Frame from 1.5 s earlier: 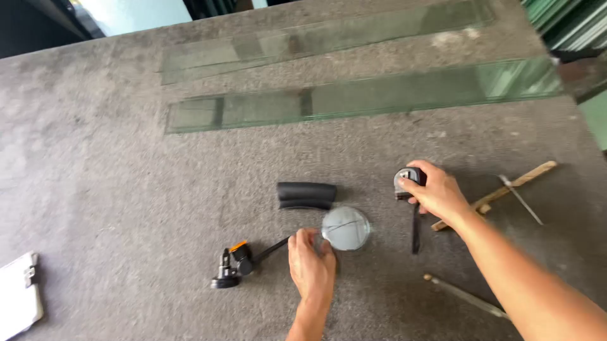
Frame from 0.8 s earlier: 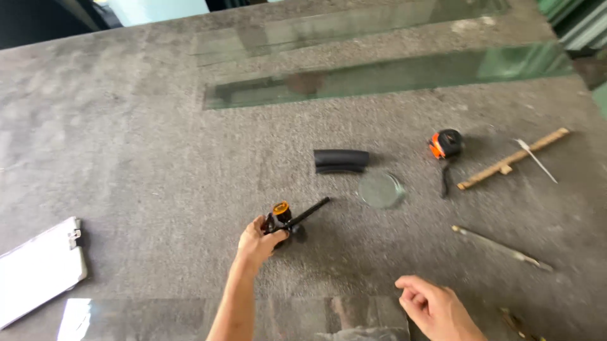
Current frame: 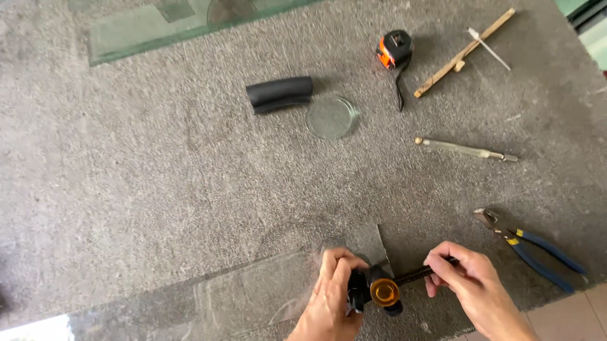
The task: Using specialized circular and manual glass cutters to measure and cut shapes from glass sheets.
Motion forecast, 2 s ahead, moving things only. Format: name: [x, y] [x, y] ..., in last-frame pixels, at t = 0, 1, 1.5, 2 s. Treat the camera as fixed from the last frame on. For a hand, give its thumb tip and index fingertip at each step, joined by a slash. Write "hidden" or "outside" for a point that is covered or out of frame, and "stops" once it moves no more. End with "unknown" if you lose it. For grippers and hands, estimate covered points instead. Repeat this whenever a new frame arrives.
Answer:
circular glass cutter with suction cup: [379, 292] hidden hidden [369, 284]

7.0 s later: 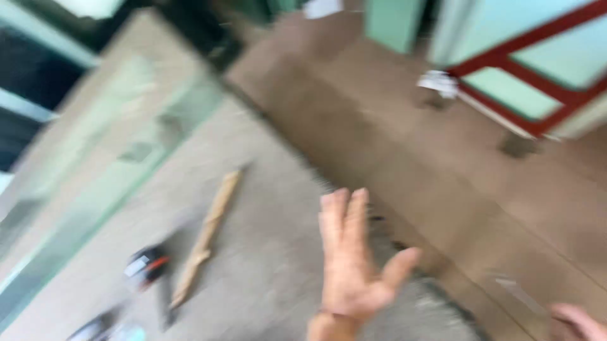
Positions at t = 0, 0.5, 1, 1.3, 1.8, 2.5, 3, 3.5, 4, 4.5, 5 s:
white cotton swab: [522, 296] outside outside outside outside outside outside outside outside outside outside
left hand: [414, 255]/[362, 197] outside outside outside outside stops

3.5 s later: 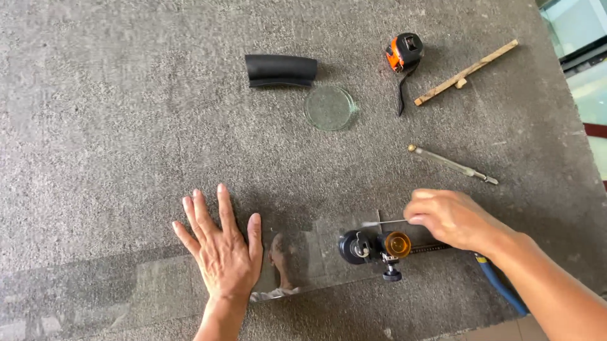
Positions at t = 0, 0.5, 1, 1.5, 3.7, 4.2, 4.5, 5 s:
circular glass cutter with suction cup: [383, 246] [383, 246] [383, 246] [383, 246] hidden hidden hidden [325, 274]
white cotton swab: [386, 223] [370, 216] [339, 265] [383, 282] [430, 164] stops
right hand: [414, 220]/[409, 216] [399, 220]/[399, 219] [346, 297]/[352, 294] [384, 299]/[392, 302] unknown

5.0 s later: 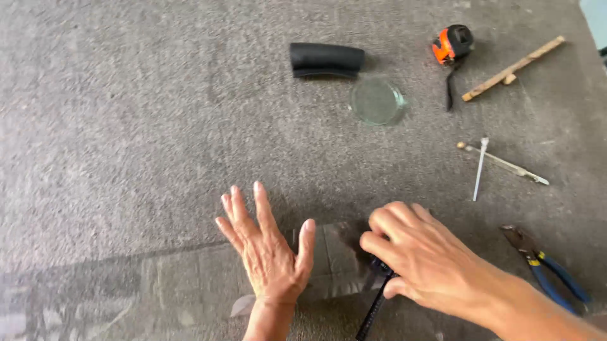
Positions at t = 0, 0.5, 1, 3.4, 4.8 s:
circular glass cutter with suction cup: [383, 272] [375, 283] [412, 226] [377, 229] [294, 138]
white cotton swab: [480, 169] [480, 169] [480, 169] [485, 123] [497, 100]
pen-style glass cutter: [504, 164] [504, 164] [504, 164] [504, 164] [415, 265]
left hand: [310, 219]/[253, 185] [297, 221]/[241, 191] [293, 220]/[238, 192] [353, 239]/[348, 232] [247, 224]/[195, 200]
right hand: [382, 285]/[370, 241] [379, 291]/[338, 232] [405, 203]/[435, 163] [476, 140]/[484, 147] [431, 294]/[438, 285]

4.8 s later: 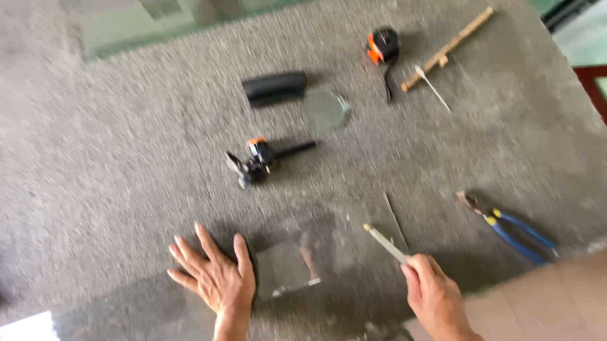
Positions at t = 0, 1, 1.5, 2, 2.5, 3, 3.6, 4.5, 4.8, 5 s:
pen-style glass cutter: [396, 252] [413, 291] [388, 296] [406, 298] [378, 250] [378, 250] [436, 244] [417, 285] [401, 293] [406, 294]
long clear glass strip: [190, 303] [190, 303] [190, 303] [190, 303] [190, 303] [190, 303] [190, 303] [217, 293] [218, 301] [193, 312]
left hand: [238, 239]/[195, 227] [240, 240]/[197, 228] [239, 242]/[195, 230] [237, 243]/[191, 233] [238, 242]/[193, 232] [239, 240]/[194, 230] [306, 293]/[319, 291] [307, 268]/[329, 265] [302, 275]/[322, 272] [304, 274]/[325, 272]
right hand: [409, 275]/[415, 267] [390, 276]/[390, 276] [368, 273]/[379, 280] [381, 276]/[389, 282] [358, 232]/[366, 238] [360, 235]/[369, 242] [419, 236]/[413, 223] [392, 294]/[391, 297] [371, 271]/[380, 296] [378, 267]/[386, 294]

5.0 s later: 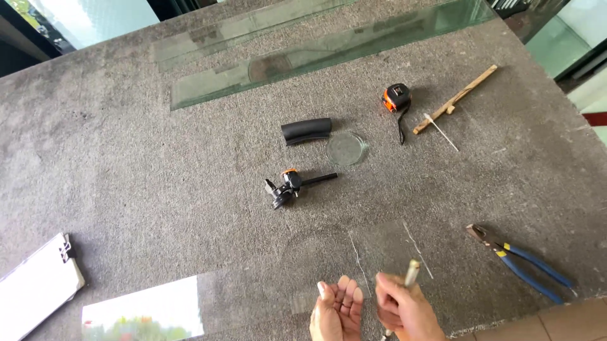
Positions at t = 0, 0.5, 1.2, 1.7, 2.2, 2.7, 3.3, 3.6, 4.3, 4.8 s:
pen-style glass cutter: [402, 298] [442, 310] [458, 175] stops
blue-handled pliers: [509, 255] [509, 255] [509, 255] [523, 290] outside outside outside outside outside outside
long clear glass strip: [228, 298] [261, 286] stops
small square glass piece: [391, 254] [415, 282] [411, 287] [431, 305] [437, 305] [435, 307] [435, 308] [438, 313] [432, 317] [433, 316]
left hand: [320, 284]/[339, 284] [360, 294]/[369, 304] [404, 297]/[396, 292] [415, 309]/[409, 299] [429, 312]/[405, 268] [436, 317]/[398, 268] [433, 316]/[403, 270] [428, 310]/[416, 300] [432, 320]/[431, 253] [431, 319]/[429, 248]
right hand: [382, 277]/[388, 301] [422, 316]/[426, 325] [461, 225]/[472, 195] [533, 314]/[549, 312] outside outside outside outside outside outside

